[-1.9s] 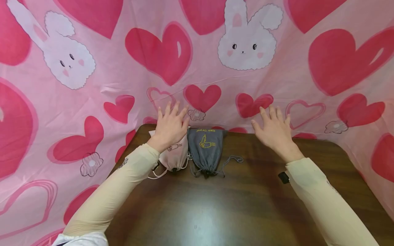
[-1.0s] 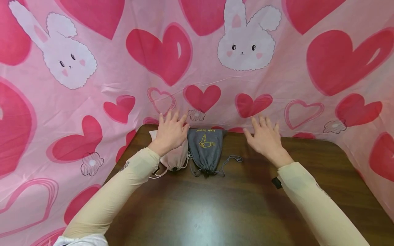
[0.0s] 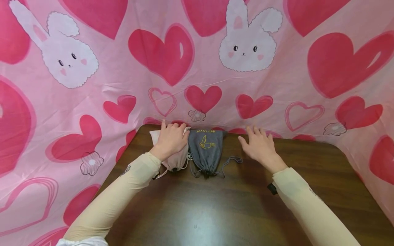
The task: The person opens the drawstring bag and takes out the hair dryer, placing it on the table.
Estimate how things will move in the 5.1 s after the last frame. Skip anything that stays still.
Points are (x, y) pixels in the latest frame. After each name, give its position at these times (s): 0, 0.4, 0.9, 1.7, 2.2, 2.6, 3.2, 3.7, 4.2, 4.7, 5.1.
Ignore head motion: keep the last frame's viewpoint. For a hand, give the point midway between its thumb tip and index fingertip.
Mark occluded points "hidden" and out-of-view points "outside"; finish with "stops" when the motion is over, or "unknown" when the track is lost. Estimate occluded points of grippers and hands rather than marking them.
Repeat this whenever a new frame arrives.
left hand: (186, 129) (184, 136) (184, 142) (192, 155) (194, 158) (196, 160) (199, 162) (199, 165) (198, 165) stops
right hand: (244, 133) (242, 138) (239, 142) (230, 150) (228, 155) (224, 159) (220, 165) (219, 166) (219, 166) stops

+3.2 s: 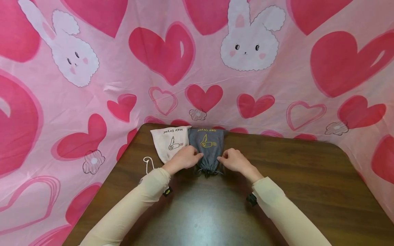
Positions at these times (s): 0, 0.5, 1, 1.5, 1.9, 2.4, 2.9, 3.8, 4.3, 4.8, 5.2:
gray drawstring bag: (207, 149) (207, 149) (207, 149) (207, 149) (208, 149) (209, 149) (210, 149) (211, 150) (212, 151) (214, 151) (215, 151)
left hand: (200, 159) (199, 163) (198, 163) (197, 165) (197, 165) (199, 167) (201, 167) (205, 169) (208, 172) (212, 173) (214, 174)
right hand: (221, 163) (219, 164) (220, 165) (221, 166) (223, 165) (226, 165) (225, 166) (228, 166) (230, 167) (233, 168) (234, 169)

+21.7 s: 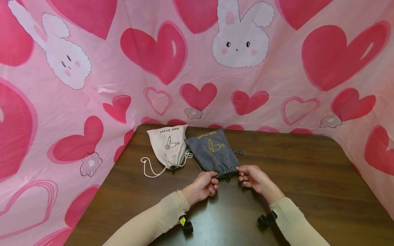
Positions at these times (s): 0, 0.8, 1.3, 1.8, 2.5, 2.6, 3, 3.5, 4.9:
left hand: (217, 177) (216, 177) (216, 176) (215, 176) (214, 177) (214, 177) (213, 177) (212, 177) (208, 178)
right hand: (238, 170) (239, 170) (240, 169) (240, 169) (242, 168) (242, 168) (242, 168) (243, 168) (246, 166)

